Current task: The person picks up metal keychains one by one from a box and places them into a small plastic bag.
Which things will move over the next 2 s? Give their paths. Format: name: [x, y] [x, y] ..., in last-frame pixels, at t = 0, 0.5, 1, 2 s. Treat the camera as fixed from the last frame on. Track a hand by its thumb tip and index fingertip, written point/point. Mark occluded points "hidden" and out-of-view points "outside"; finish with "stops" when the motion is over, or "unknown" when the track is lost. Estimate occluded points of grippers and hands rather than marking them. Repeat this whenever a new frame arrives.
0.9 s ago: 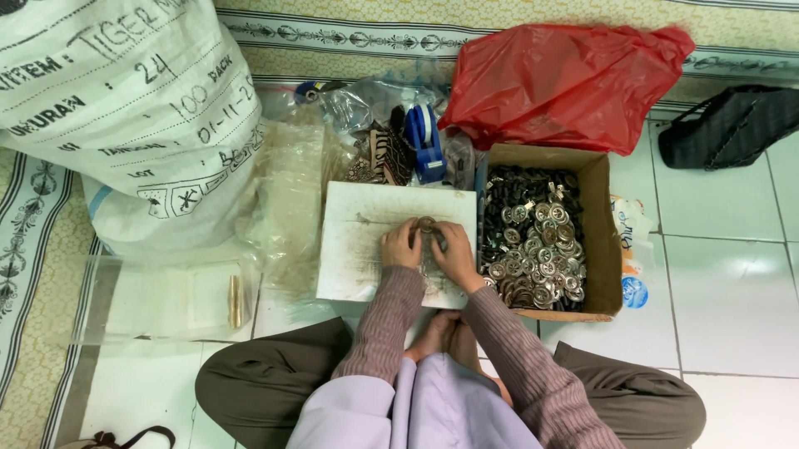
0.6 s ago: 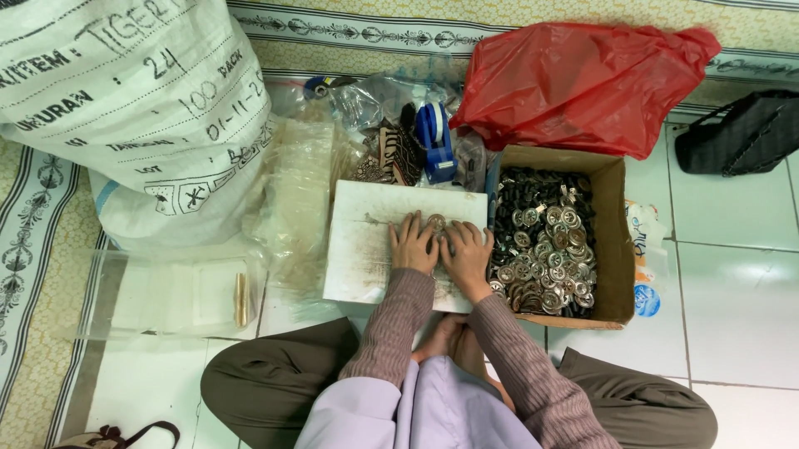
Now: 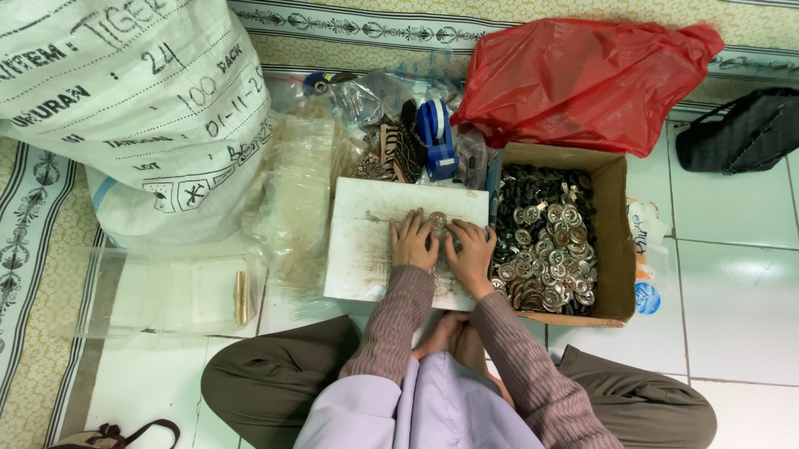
left hand: [434, 234]/[435, 219] [442, 239]/[425, 211] [541, 261]/[540, 233] [514, 285]/[510, 270]
right hand: [448, 232]/[446, 226] [475, 233]/[471, 220] [540, 262]/[564, 252] [529, 268]/[543, 256]

